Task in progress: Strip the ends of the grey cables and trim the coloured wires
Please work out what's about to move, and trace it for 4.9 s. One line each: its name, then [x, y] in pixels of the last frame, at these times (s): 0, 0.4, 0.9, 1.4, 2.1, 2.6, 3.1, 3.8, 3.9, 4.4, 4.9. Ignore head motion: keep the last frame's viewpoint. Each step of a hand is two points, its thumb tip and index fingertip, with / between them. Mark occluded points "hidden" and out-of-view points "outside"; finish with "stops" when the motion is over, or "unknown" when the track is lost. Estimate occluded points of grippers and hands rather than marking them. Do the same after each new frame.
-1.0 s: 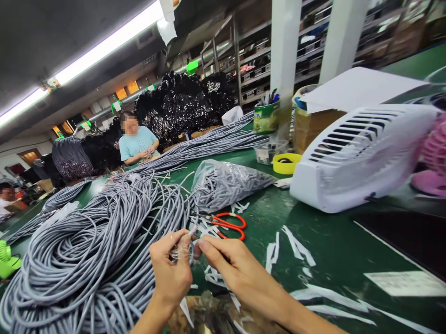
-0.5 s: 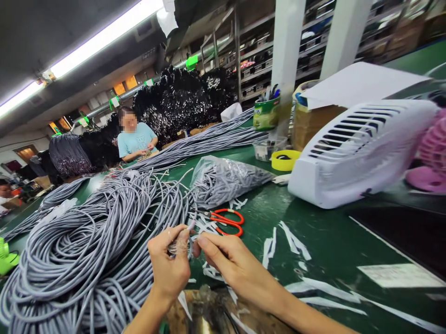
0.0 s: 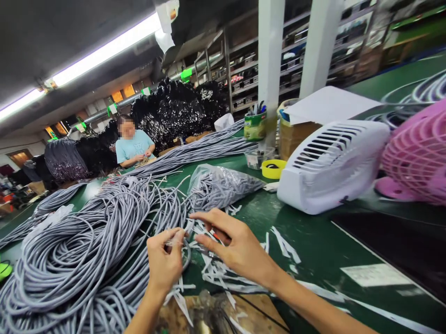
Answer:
grey cable with coloured wire ends: [183, 238] [185, 237] [184, 238] [178, 229] [188, 238] [188, 230] [176, 228] [183, 240] [186, 240] [189, 245] [193, 237]
small black snips: hidden [218, 258] [214, 243] [211, 231] [220, 246] [226, 255] [221, 250] [214, 242] [214, 243] [222, 234] [224, 240]
left hand: [184, 232]/[192, 239] [184, 237]/[189, 244] [186, 233]/[188, 249] [175, 226]/[178, 228] [183, 239]/[195, 236] [185, 231]/[191, 227] [178, 230]/[172, 231] [188, 243]/[194, 256] [191, 245]/[199, 259] [194, 247]/[200, 259] [196, 239]/[201, 244]
right hand: [198, 227]/[198, 226] [180, 231]/[196, 238] [193, 229]/[196, 241] [189, 235]/[195, 236] [196, 235]/[204, 255] [197, 227]/[217, 236] [213, 244]/[207, 250] [192, 233]/[188, 250] [192, 235]/[191, 256] [200, 223]/[206, 247] [199, 232]/[203, 244]

